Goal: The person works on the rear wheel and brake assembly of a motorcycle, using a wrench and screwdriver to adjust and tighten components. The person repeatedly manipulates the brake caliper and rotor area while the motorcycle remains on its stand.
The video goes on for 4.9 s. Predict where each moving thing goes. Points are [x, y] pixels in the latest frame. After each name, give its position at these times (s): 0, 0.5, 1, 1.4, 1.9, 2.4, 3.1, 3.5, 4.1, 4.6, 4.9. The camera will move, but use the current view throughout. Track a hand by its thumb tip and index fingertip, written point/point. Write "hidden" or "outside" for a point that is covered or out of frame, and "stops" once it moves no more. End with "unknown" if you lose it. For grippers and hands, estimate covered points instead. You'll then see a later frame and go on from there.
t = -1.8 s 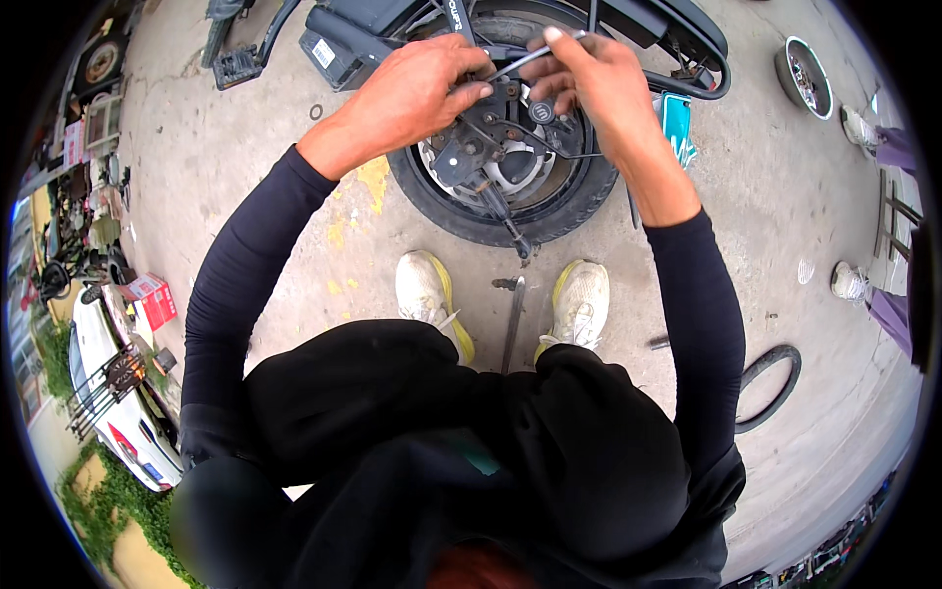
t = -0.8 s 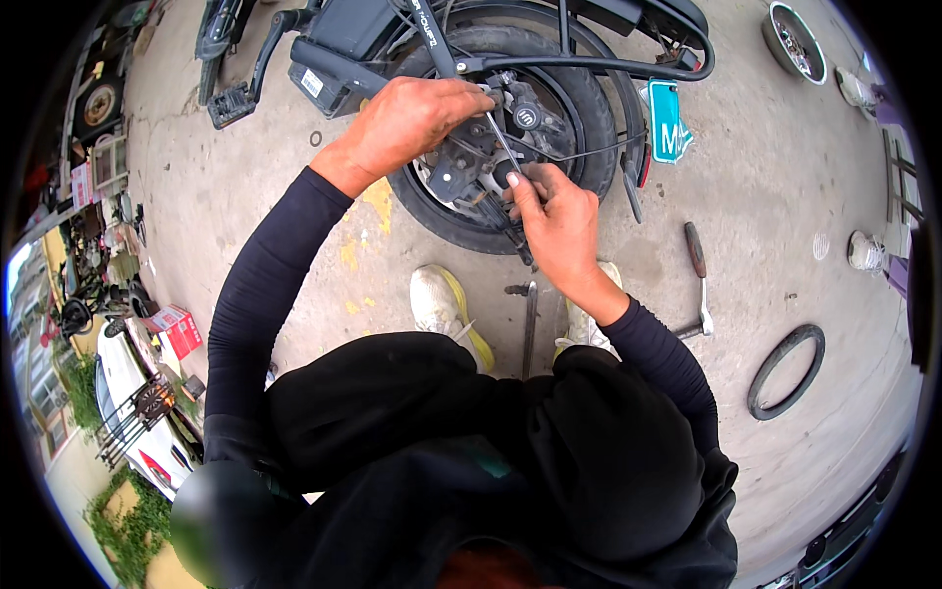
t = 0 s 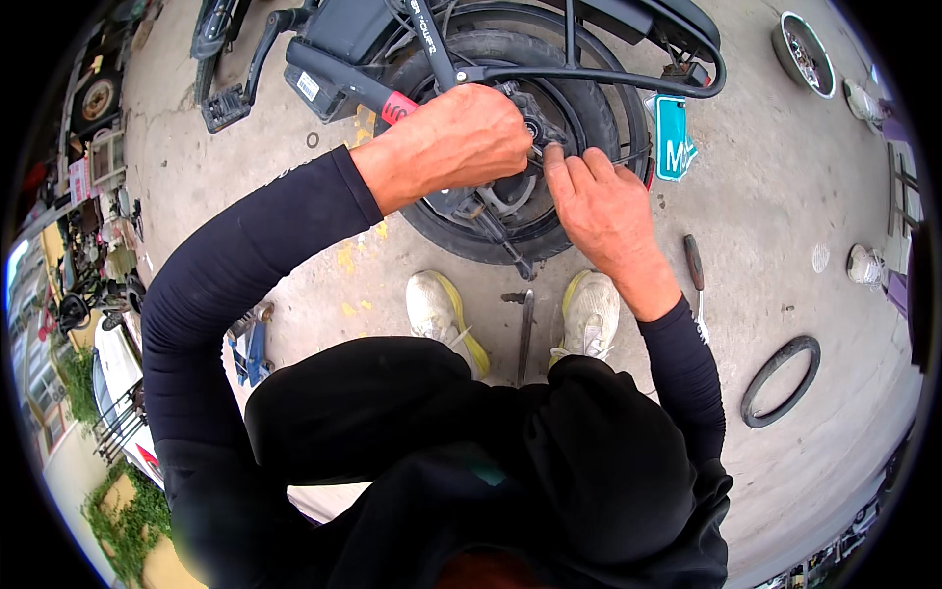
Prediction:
L-shaped metal hex key: [537, 149] [439, 85] [453, 92] [467, 99] [460, 79] [458, 100] [455, 137] hidden hidden hidden hidden
left hand: [491, 137]/[474, 133] [458, 75]/[475, 112] [480, 101]/[436, 105] [466, 134]/[465, 88] [448, 102]/[443, 86] [455, 84]/[445, 121] [465, 111]/[446, 172] [442, 153]/[449, 125] [458, 145]/[469, 121] [459, 158]/[473, 139] [457, 167]/[470, 144]
right hand: [567, 182]/[559, 150] [503, 69]/[496, 52] [503, 99]/[495, 81] [476, 114]/[468, 95] [475, 107]/[484, 92] [469, 117]/[462, 91] [478, 120]/[471, 107] [474, 120]/[474, 106] [474, 135]/[466, 114] [489, 151]/[469, 133] [490, 155]/[469, 137]

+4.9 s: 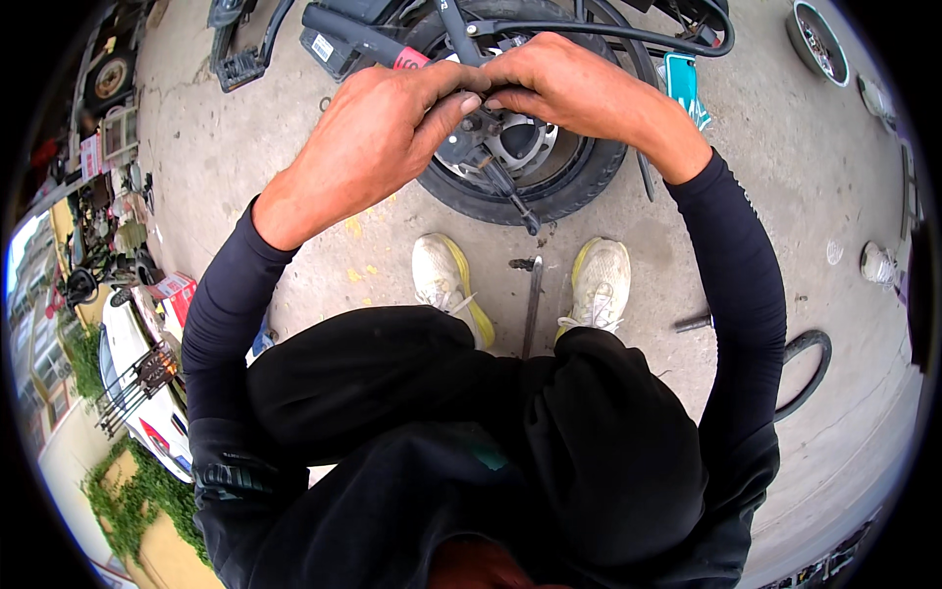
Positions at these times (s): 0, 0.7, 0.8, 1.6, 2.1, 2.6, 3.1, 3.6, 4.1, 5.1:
L-shaped metal hex key: hidden hidden hidden [448, 111] [522, 93] [601, 82] [688, 153] [641, 188] [584, 83] [591, 75]
left hand: [463, 103]/[477, 85] [453, 140]/[463, 93] [451, 141]/[446, 108] [445, 113]/[453, 96] [476, 120]/[448, 149] [373, 116]/[366, 109] [454, 268]/[460, 264] [368, 107]/[371, 106] [426, 172]/[423, 176] [441, 190]/[444, 190]
right hand: [498, 102]/[477, 85] [505, 110]/[492, 96] [508, 114]/[494, 98] [478, 140]/[475, 117] [483, 135]/[484, 111] [561, 101]/[574, 88] [669, 152]/[670, 144] [609, 171]/[623, 165] [551, 93]/[590, 100] [553, 97]/[594, 105]

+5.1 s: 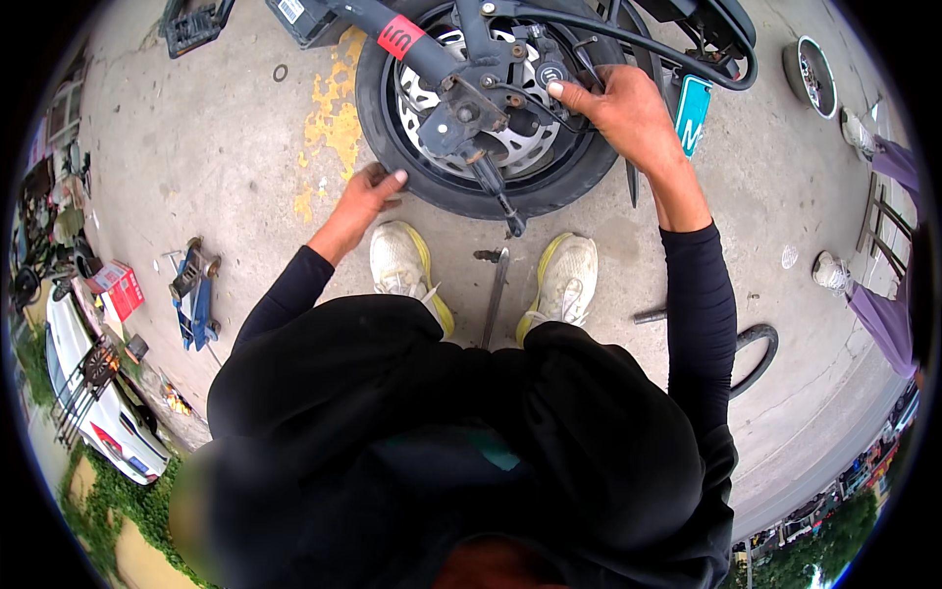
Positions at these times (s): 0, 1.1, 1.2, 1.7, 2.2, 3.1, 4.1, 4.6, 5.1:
L-shaped metal hex key: [595, 75] [595, 72] [591, 72] [593, 73] [594, 75] [596, 70] [550, 78] stops
motorcycle rear wheel with brake rotor: [489, 103] [488, 104] [484, 105] [484, 105] [487, 105] [484, 106] [546, 88] stops
left hand: [407, 175]/[406, 173] [416, 196]/[408, 184] [450, 274]/[453, 263] [444, 271]/[438, 266] [397, 170]/[391, 171] [372, 92]/[359, 82] [488, 37]/[508, 10] [488, 37]/[498, 15] [485, 39]/[493, 17]
right hand: [553, 92]/[590, 105] [554, 90]/[587, 102] [554, 92]/[587, 104] [551, 91]/[591, 111] [549, 89]/[588, 108] [549, 88]/[587, 106] [540, 102]/[559, 112] [538, 106]/[562, 111] [542, 106]/[564, 119]

